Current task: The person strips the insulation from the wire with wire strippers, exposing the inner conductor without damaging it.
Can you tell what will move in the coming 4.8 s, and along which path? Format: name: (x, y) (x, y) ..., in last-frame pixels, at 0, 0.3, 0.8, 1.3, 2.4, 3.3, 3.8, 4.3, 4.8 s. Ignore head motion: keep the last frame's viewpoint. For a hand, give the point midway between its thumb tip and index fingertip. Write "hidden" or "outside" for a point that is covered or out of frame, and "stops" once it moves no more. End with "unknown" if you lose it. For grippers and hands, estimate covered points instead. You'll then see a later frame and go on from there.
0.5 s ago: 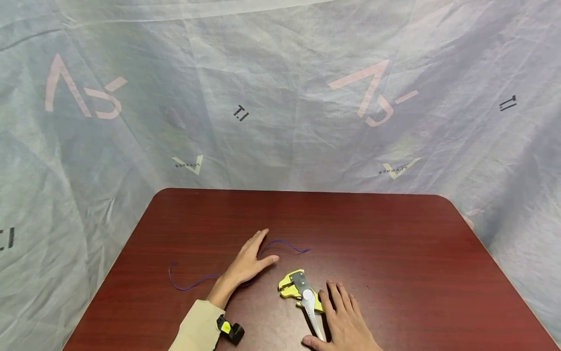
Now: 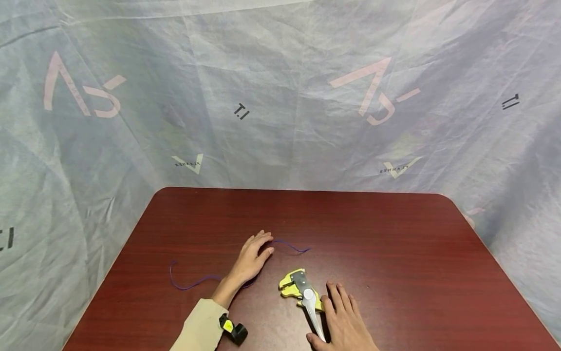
yellow and black wire strippers: (309, 295) (309, 295) (311, 296) (320, 290) (336, 285) (334, 282) (334, 283) (336, 278) (334, 266)
thin purple wire: (217, 279) (218, 280) (218, 282) (218, 283) (216, 282) (215, 282) (213, 284) (210, 285) (207, 288)
right hand: (316, 317) (317, 319) (319, 322) (323, 317) (324, 314) (328, 308) (324, 306) (322, 311) (321, 297)

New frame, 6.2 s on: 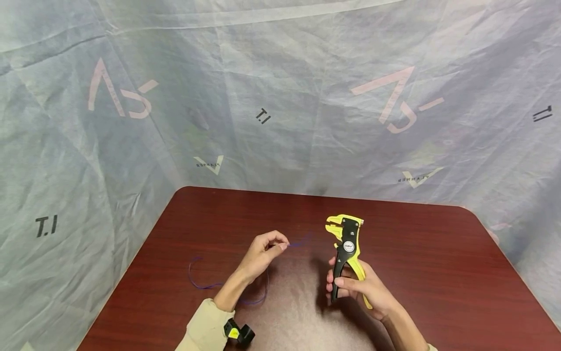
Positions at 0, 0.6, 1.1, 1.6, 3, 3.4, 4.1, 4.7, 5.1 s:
yellow and black wire strippers: (348, 248) (344, 253) (339, 256) (338, 258) (332, 267) (330, 269) stops
left hand: (288, 246) (286, 247) (291, 245) (286, 246) (295, 248) (298, 250) (299, 253) stops
right hand: (334, 274) (331, 280) (328, 286) (327, 289) (323, 300) (322, 304) (323, 307) (324, 309) (326, 311)

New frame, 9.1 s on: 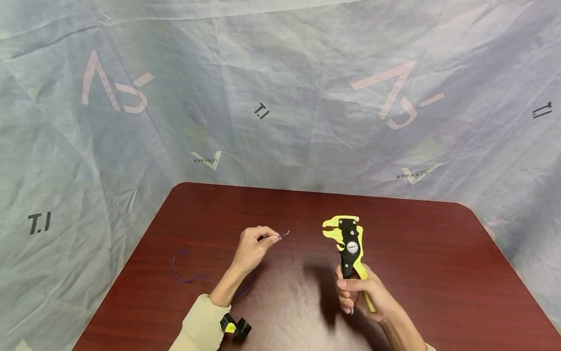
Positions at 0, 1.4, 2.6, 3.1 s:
yellow and black wire strippers: (352, 250) (330, 262) stops
left hand: (280, 240) (282, 243) (284, 251) (284, 253)
right hand: (342, 284) (329, 293) (333, 286) (337, 288)

